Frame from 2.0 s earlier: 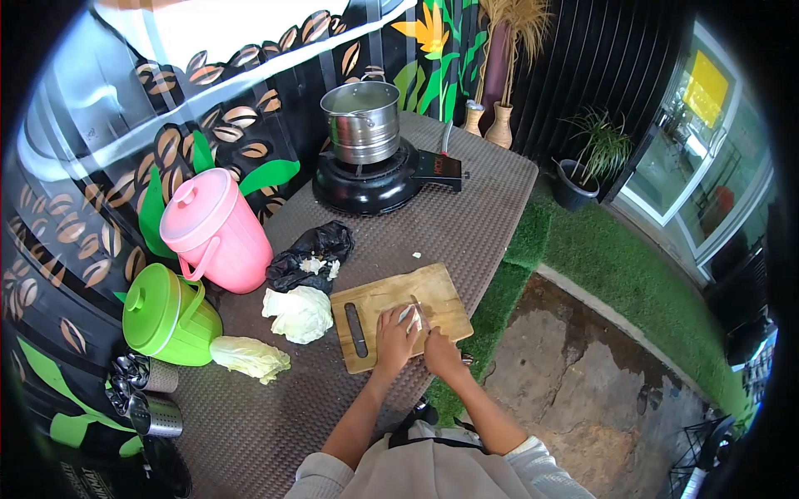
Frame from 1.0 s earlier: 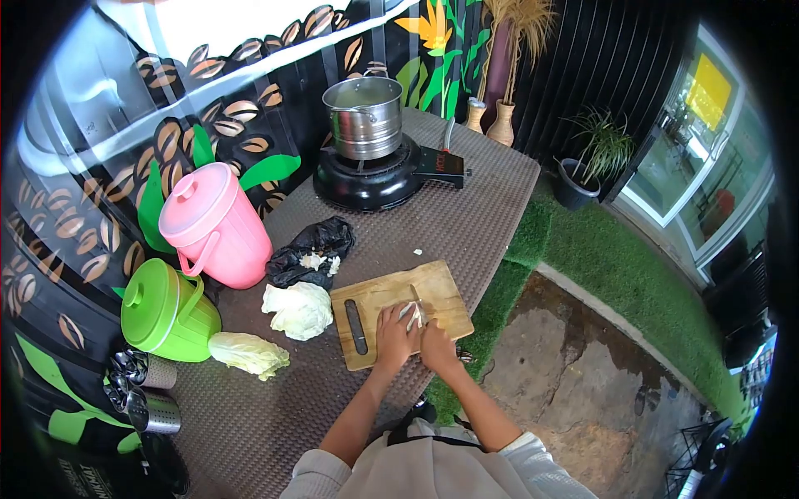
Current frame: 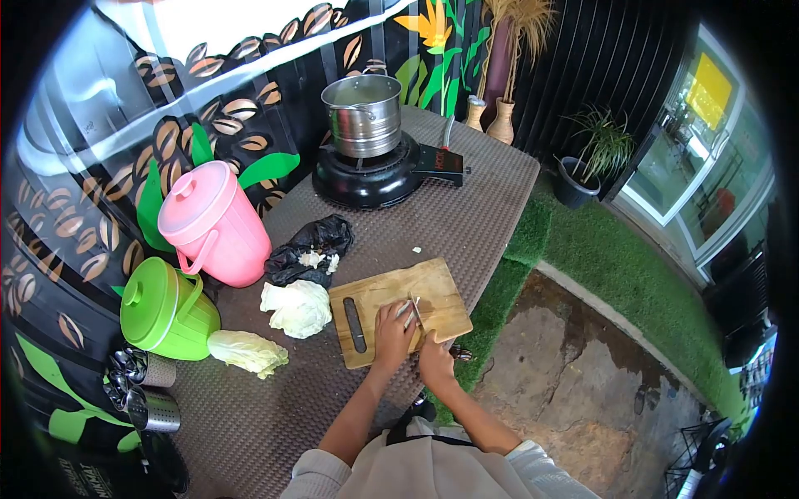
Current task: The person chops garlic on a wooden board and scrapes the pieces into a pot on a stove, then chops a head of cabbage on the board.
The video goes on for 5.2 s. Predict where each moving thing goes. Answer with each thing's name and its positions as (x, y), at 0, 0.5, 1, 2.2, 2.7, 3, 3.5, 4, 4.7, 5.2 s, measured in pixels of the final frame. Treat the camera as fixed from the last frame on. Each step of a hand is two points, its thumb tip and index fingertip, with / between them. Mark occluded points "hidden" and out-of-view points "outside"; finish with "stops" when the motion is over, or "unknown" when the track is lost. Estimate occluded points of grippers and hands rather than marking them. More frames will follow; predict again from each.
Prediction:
small kitchen knife: (417, 314) (417, 309) (412, 301) (415, 313) (414, 310) (411, 307) (413, 312) (409, 299) (408, 300) (409, 310)
right hand: (424, 348)/(430, 341) (426, 343)/(430, 331) (423, 331)/(429, 321) (424, 347)/(429, 339) (425, 344)/(431, 332) (422, 346)/(429, 334) (427, 344)/(432, 337) (425, 331)/(429, 321) (423, 329)/(428, 318) (424, 342)/(428, 334)

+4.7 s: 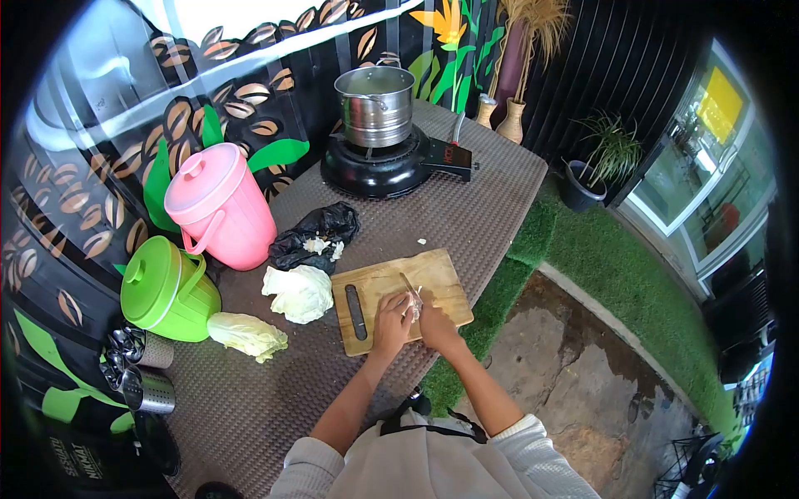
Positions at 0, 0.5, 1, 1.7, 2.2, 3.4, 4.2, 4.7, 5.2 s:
small kitchen knife: (411, 289) (412, 300) (413, 305) (412, 307) (413, 300) (409, 295) (409, 297) (405, 298) (411, 309)
right hand: (424, 320)/(430, 309) (425, 333)/(430, 326) (423, 341)/(431, 331) (422, 339)/(429, 331) (423, 331)/(430, 326) (422, 326)/(427, 318) (422, 329)/(427, 319) (421, 329)/(426, 321) (423, 343)/(428, 335)

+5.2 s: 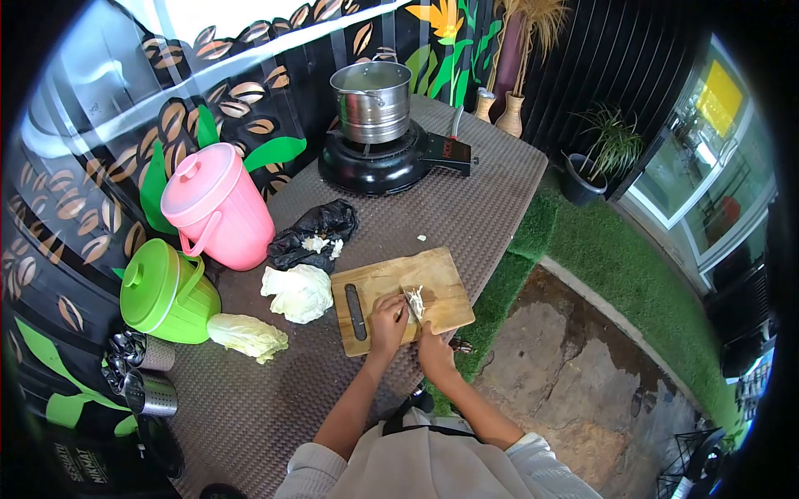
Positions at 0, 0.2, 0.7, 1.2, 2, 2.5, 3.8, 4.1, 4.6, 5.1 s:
right hand: (424, 342)/(429, 333) (419, 330)/(425, 321) (422, 338)/(427, 330) (425, 340)/(430, 328) (425, 329)/(434, 327) (420, 335)/(429, 334) (420, 348)/(426, 336) (417, 326)/(424, 315) (416, 339)/(422, 330) (419, 343)/(424, 335)

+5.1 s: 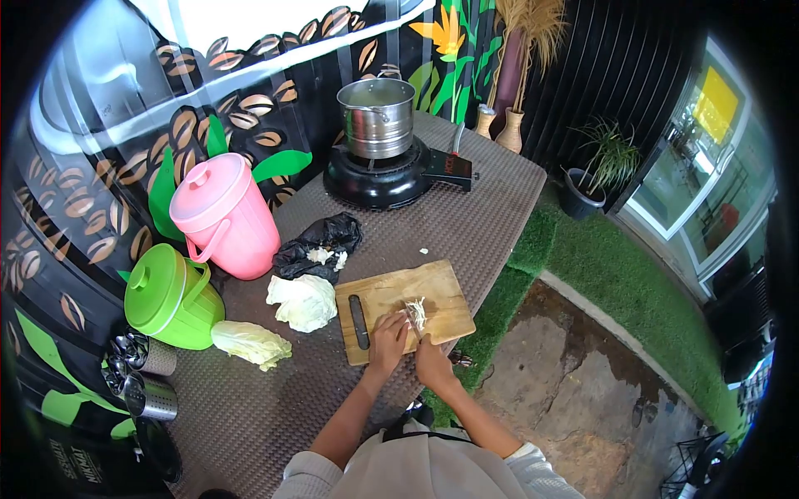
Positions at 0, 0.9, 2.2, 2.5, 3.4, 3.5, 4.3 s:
right hand: (421, 352)/(426, 344) (415, 348)/(422, 341) (414, 354)/(421, 343) (414, 338)/(420, 330) (415, 336)/(423, 328) (415, 342)/(422, 332) (414, 349)/(420, 340)

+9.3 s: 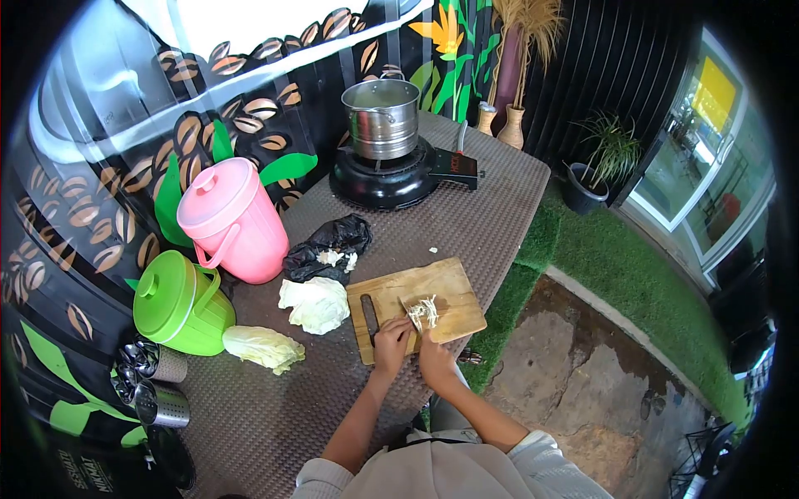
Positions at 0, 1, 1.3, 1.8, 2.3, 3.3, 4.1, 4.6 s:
right hand: (423, 347)/(429, 337) (424, 330)/(428, 324) (425, 342)/(434, 339) (422, 337)/(431, 335) (423, 347)/(430, 340) (422, 336)/(428, 331) (422, 347)/(427, 338) (422, 348)/(428, 338)

